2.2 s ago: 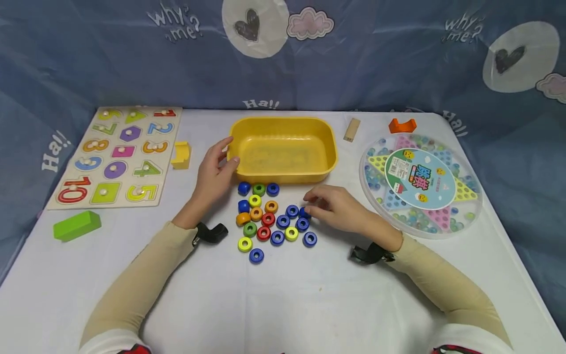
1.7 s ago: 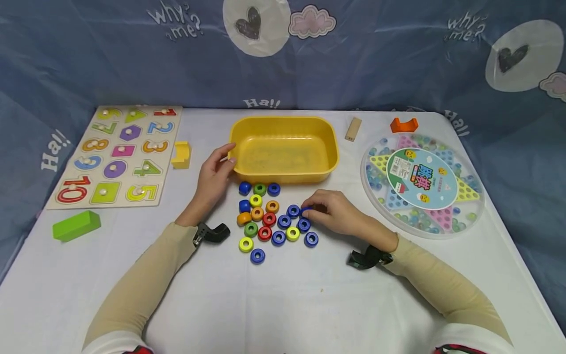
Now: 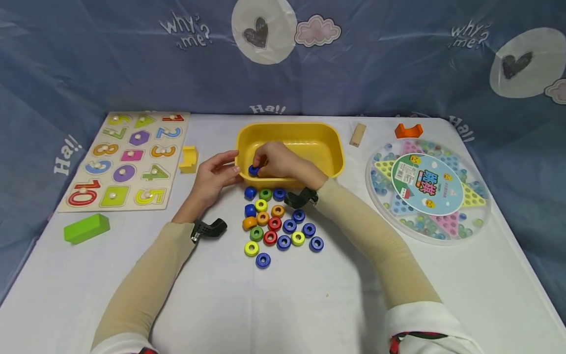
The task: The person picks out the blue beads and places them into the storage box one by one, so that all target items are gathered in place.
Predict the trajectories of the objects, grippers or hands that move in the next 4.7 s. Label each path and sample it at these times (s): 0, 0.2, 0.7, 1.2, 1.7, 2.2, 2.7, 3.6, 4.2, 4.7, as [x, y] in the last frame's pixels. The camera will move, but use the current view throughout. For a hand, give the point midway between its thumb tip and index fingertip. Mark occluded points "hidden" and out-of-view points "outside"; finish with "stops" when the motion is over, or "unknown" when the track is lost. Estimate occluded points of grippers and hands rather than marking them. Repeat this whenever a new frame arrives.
blue bead: [316, 244] [316, 244] [316, 244] [316, 243] [319, 237] [312, 190] [273, 160] [268, 171] stops
right hand: [251, 170] [256, 164] [306, 201] [312, 243] [313, 240] [306, 194] [265, 162] [259, 163] [241, 200] [239, 216]

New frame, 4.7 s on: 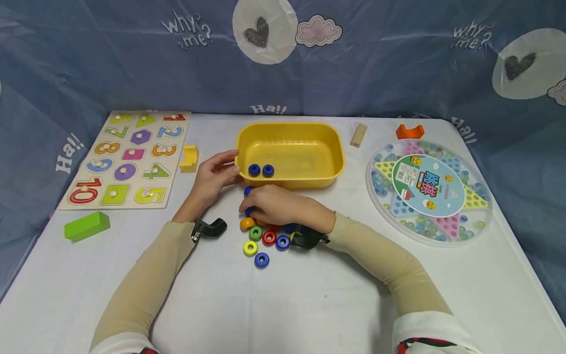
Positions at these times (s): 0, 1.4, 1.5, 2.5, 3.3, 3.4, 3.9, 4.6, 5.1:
blue bead: [249, 210] [280, 169] stops
blue bead: [249, 191] [249, 191] [249, 191] [250, 194] [249, 206] [250, 206] [293, 152] [286, 161] [285, 160]
right hand: [239, 215] [280, 170] [279, 169] [238, 202] [242, 209] [241, 208] [284, 157] [283, 161] [279, 157]

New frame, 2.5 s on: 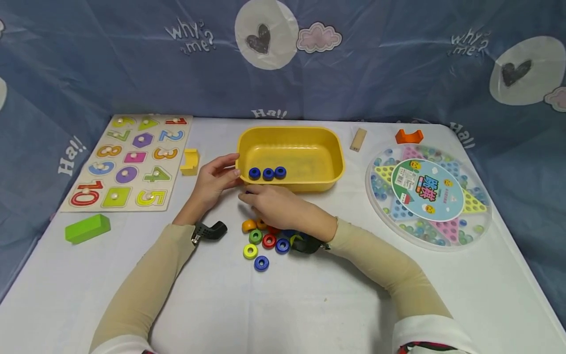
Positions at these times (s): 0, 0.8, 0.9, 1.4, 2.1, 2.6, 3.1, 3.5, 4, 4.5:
blue bead: [250, 197] [250, 208] [250, 208] [294, 156] [287, 164] stops
blue bead: [279, 198] [279, 198] [279, 198] [279, 198] [279, 198] [279, 198] [279, 198] [283, 201] [284, 203] [288, 156]
right hand: [239, 205] [242, 211] [242, 211] [285, 160] [283, 165] [279, 160] [279, 204] [278, 205] [279, 209] [282, 163]

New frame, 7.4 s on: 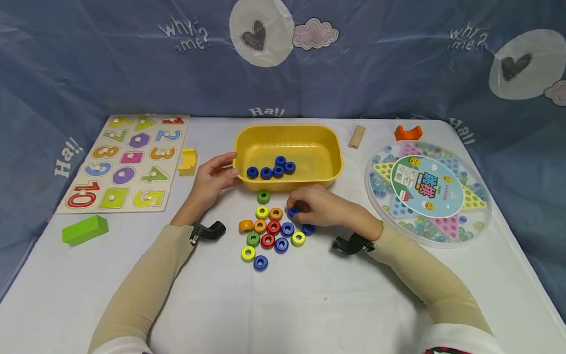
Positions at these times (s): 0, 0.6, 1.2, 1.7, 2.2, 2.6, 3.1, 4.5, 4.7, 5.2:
blue bead: [294, 212] [296, 146] [295, 160] stops
blue bead: [287, 229] [287, 229] [287, 229] [287, 229] [287, 229] [287, 229] [286, 229] [299, 166] stops
right hand: [284, 214] [289, 150] [291, 159] [290, 157] [279, 170] [280, 226] [280, 228] [295, 167] [295, 165] [258, 222]

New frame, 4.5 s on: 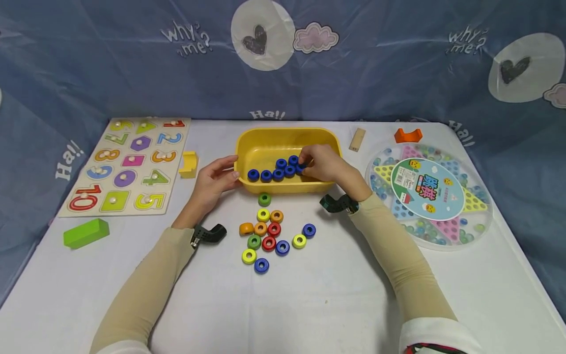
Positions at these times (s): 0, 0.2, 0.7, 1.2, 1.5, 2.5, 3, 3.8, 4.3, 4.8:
blue bead: [261, 265] [261, 265] [261, 265] [261, 265] [261, 265] [307, 159] stops
blue bead: [309, 231] [309, 231] [309, 231] [309, 231] [309, 231] [309, 231] [309, 231] [309, 231] [308, 232] [312, 168]
right hand: [296, 169] [296, 167] [260, 224] [255, 271] [255, 271] [301, 160] [301, 161] [299, 218] [305, 236] [304, 173]

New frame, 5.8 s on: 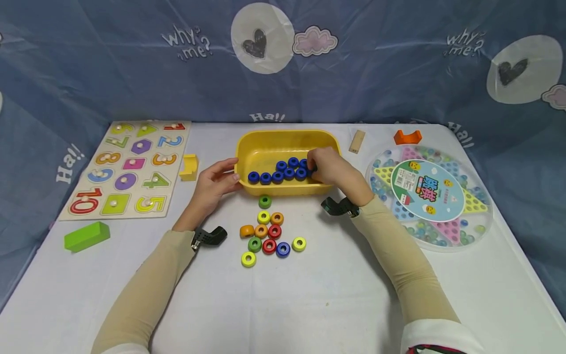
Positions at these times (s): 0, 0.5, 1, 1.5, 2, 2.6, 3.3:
blue bead: [283, 250] [283, 250] [283, 250] [282, 251] [291, 192] [314, 156] [313, 165]
right hand: [308, 172] [298, 168] [278, 249] [276, 255] [284, 197] [306, 156] [308, 159]

